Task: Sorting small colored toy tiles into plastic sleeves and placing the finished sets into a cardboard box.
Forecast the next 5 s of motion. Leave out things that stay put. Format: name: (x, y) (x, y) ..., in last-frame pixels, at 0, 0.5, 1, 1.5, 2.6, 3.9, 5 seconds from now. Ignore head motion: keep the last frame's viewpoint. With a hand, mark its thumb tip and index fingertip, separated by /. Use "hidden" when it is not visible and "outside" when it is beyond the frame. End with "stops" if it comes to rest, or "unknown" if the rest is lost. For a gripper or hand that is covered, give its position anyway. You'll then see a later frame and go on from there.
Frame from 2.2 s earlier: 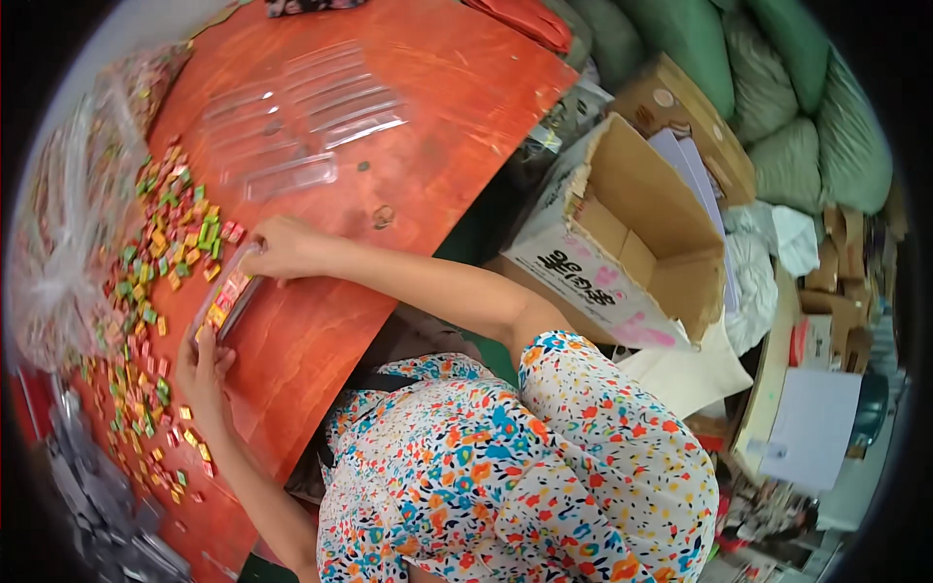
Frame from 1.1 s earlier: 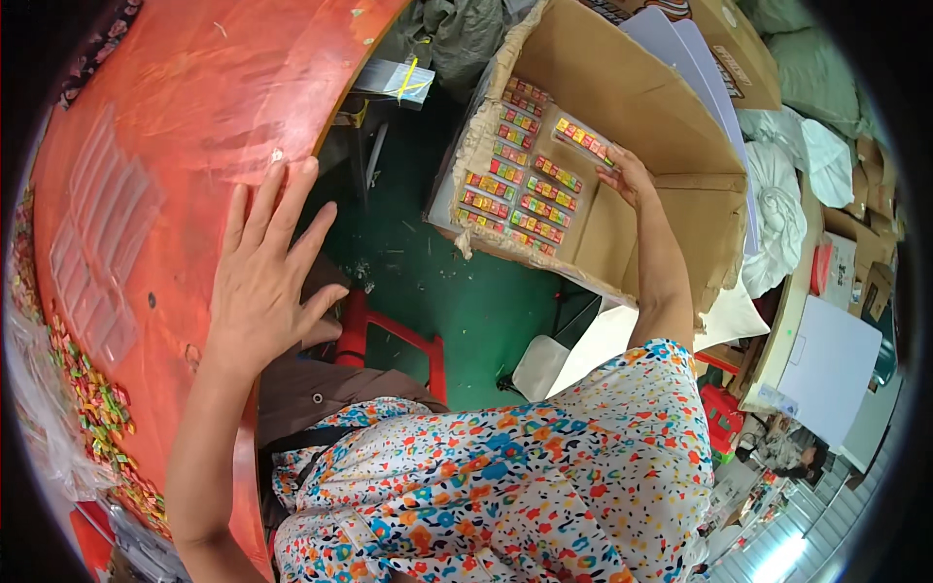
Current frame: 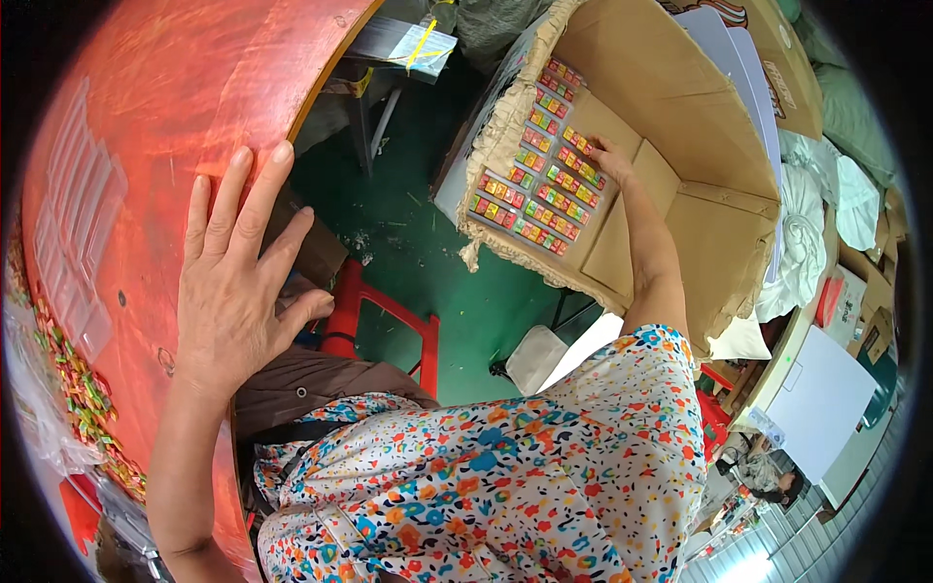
clear sleeve filled with colored tiles: (583, 144) (574, 168) stops
left hand: (317, 291)/(297, 213) (322, 280)/(302, 209) (343, 229)/(333, 169) (298, 261)/(309, 205) (280, 259)/(274, 195) (416, 234)/(383, 124) (292, 256)/(237, 163)
right hand: (584, 150)/(582, 134) (617, 189)/(582, 191) (499, 229)/(517, 225) (531, 251)/(558, 262) unknown

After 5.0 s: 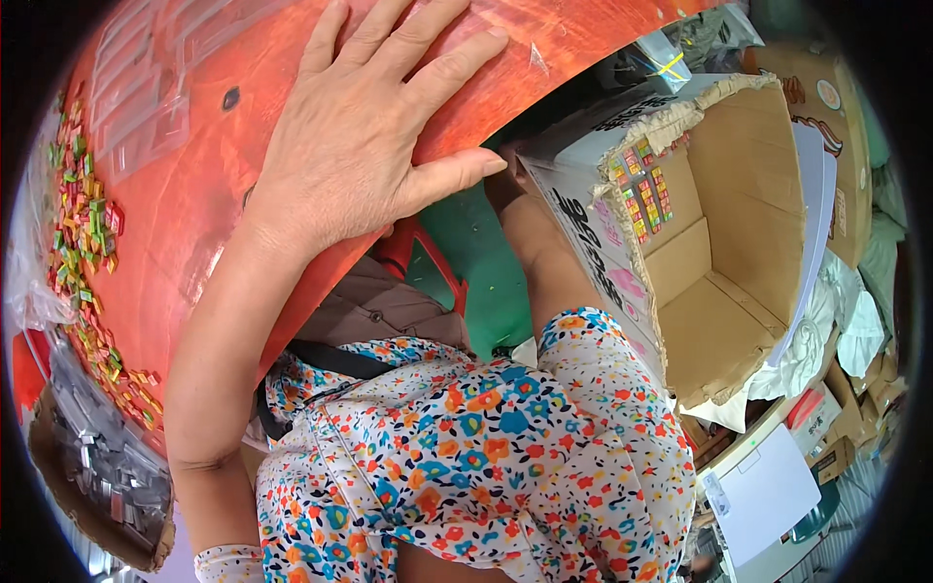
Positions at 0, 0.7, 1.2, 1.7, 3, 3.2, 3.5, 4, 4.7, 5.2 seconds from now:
open cardboard box with torn edges: (678, 240) (678, 240) (678, 240) (678, 240) (664, 267) (665, 274) (665, 273) (656, 298) (596, 304) (596, 304)
left hand: (491, 161)/(463, 41) (497, 150)/(469, 26) (486, 136)/(509, 23) (415, 96)/outside (520, 164)/(506, 144) (526, 171)/(511, 151) (534, 168)/(515, 150) (507, 253)/(495, 200) (225, 335)/(160, 315) (251, 337)/(192, 307)
right hand: (496, 189)/(502, 183) (498, 200)/(506, 196) (456, 215)/(462, 207) (592, 328)/(573, 328) (584, 299)/(566, 311) (587, 306)/(571, 320) (582, 321)/(569, 337) (491, 309)/(487, 313) (138, 274)/(109, 236) (123, 313)/(98, 286)

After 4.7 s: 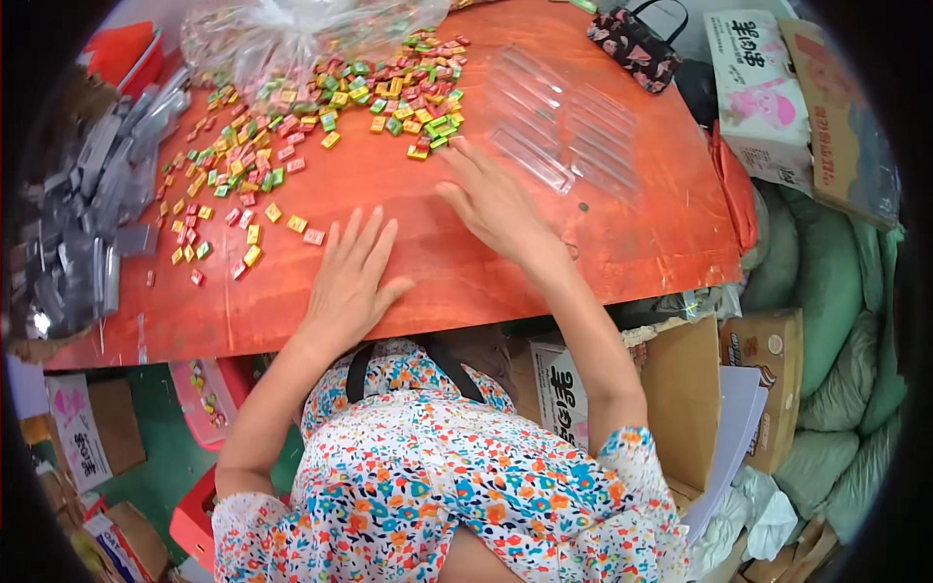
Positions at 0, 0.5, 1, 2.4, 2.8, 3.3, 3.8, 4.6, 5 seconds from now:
clear plastic sleeve tray: (528, 87) (528, 87) (528, 87) (525, 138) (526, 147) (531, 163) (500, 156) (443, 146) (443, 146)
clear plastic sleeve tray: (532, 159) (532, 159) (519, 148) (484, 166) (485, 176) (513, 223) (369, 242) stops
left hand: (404, 284)/(389, 219) (415, 304)/(402, 245) (408, 312)/(404, 254) (427, 154)/(433, 122) (433, 188)/(434, 182) (437, 189)/(436, 183) (349, 229)/(347, 210) (360, 275)/(333, 268) (330, 256)/(303, 250)
right hand: (439, 188)/(444, 148) (327, 176)/(324, 136) (527, 161)/(536, 150) (507, 175)/(524, 152) (516, 185)/(532, 159) (535, 204)/(545, 177) (396, 156)/(390, 134) (380, 244)/(363, 233) (342, 219)/(322, 213)

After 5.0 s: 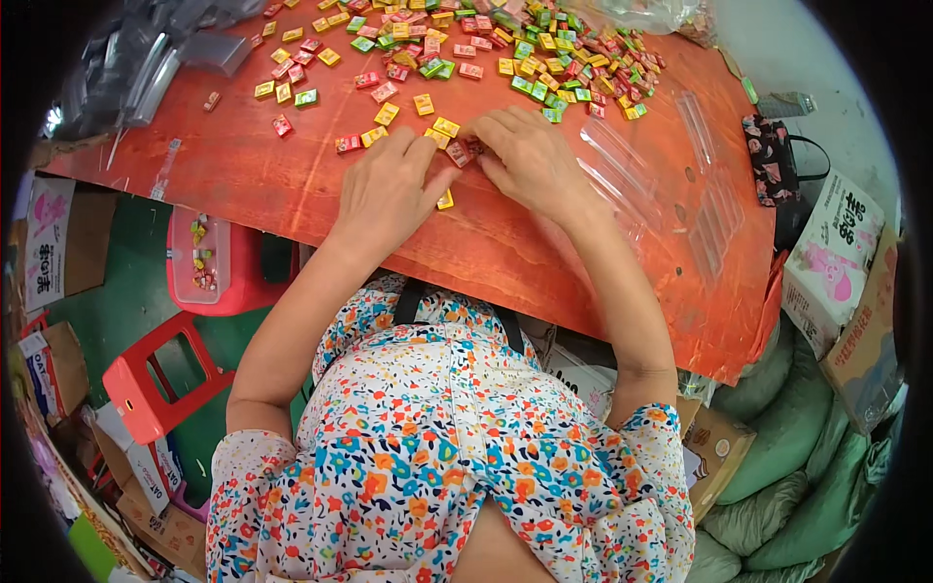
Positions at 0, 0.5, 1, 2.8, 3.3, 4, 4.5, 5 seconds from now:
left hand: (451, 180)/(425, 158) (450, 169)/(439, 148) (439, 142)/(431, 120) (429, 137)/(424, 119) (453, 127)/(431, 118) (427, 180)/(412, 166) (446, 176)/(437, 134) (462, 177)/(460, 140)
right hand: (485, 152)/(470, 134) (480, 157)/(468, 133) (490, 137)/(486, 107) (464, 121)/(466, 106) (527, 144)/(524, 137) (511, 170)/(506, 136) (502, 167)/(495, 133) (500, 173)/(494, 136)

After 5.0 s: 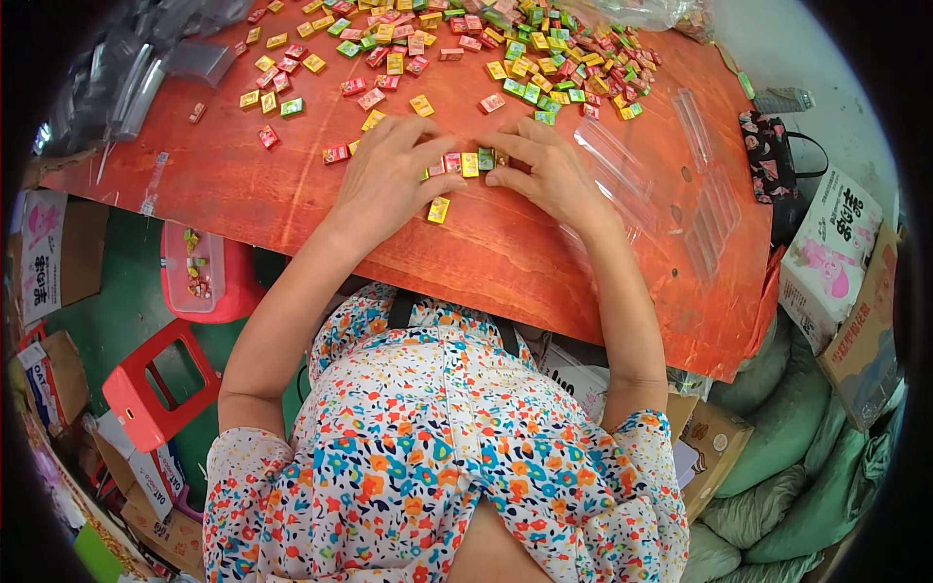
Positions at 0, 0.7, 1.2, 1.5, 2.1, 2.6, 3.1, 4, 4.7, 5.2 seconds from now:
row of colored toy tiles: (453, 163) (444, 163) (608, 151) (603, 152) (598, 152) (616, 157) stops
left hand: (453, 181)/(449, 143) (429, 174)/(428, 148) (590, 149)/(593, 130) (577, 152)/(588, 122) (578, 192)/(593, 127) (334, 130)/(337, 88) (363, 190)/(361, 169) (394, 170)/(388, 148) (373, 95)/(361, 90) (366, 169)/(352, 160)
right hand: (491, 175)/(485, 138) (475, 176)/(475, 150) (616, 171)/(622, 153) (618, 178)/(626, 157) (595, 192)/(612, 151) (467, 204)/(468, 161) (452, 204)/(451, 170) (447, 166)/(439, 135) (428, 84)/(417, 67) (464, 193)/(458, 157)

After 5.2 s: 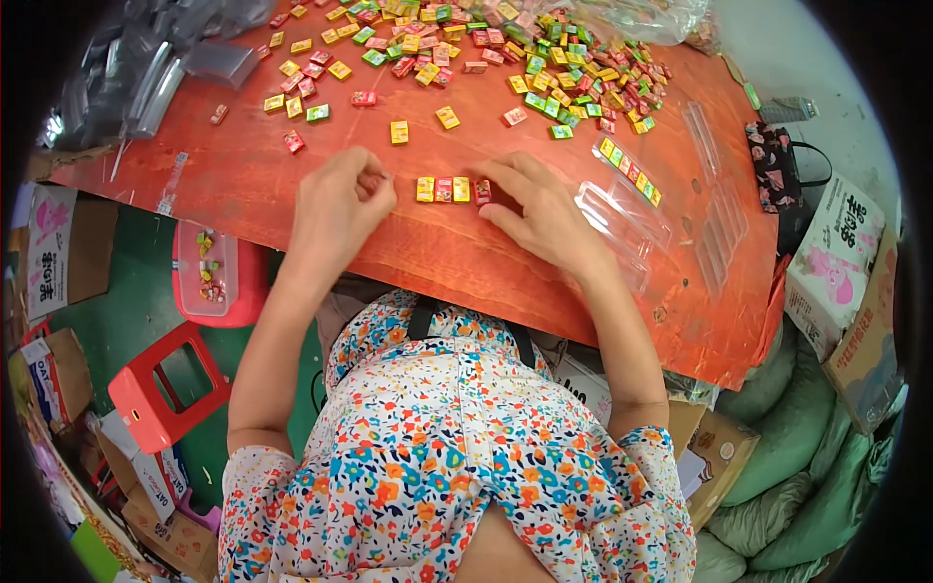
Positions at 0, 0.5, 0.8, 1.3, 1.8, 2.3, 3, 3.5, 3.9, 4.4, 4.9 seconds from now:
row of colored toy tiles: (452, 189) (450, 194) (450, 194) (440, 191) (516, 203) (643, 210) (635, 205) (636, 205) (635, 199) (633, 200) (652, 221)
left hand: (387, 179)/(373, 169) (472, 130)/(480, 114) (497, 121)/(503, 107) (395, 205)/(395, 172) (462, 206)/(467, 180) (607, 199)/(614, 182) (587, 236)/(608, 176) (598, 196)/(596, 189) (605, 202)/(600, 194) (602, 189)/(607, 184) (598, 190)/(592, 187)
right hand: (484, 205)/(478, 169) (551, 129)/(567, 121) (544, 152)/(545, 131) (485, 210)/(484, 178) (516, 213)/(521, 188) (636, 225)/(644, 207) (608, 235)/(627, 196) (606, 244)/(630, 198) (604, 244)/(623, 200) (606, 238)/(621, 200) (668, 240)/(663, 211)

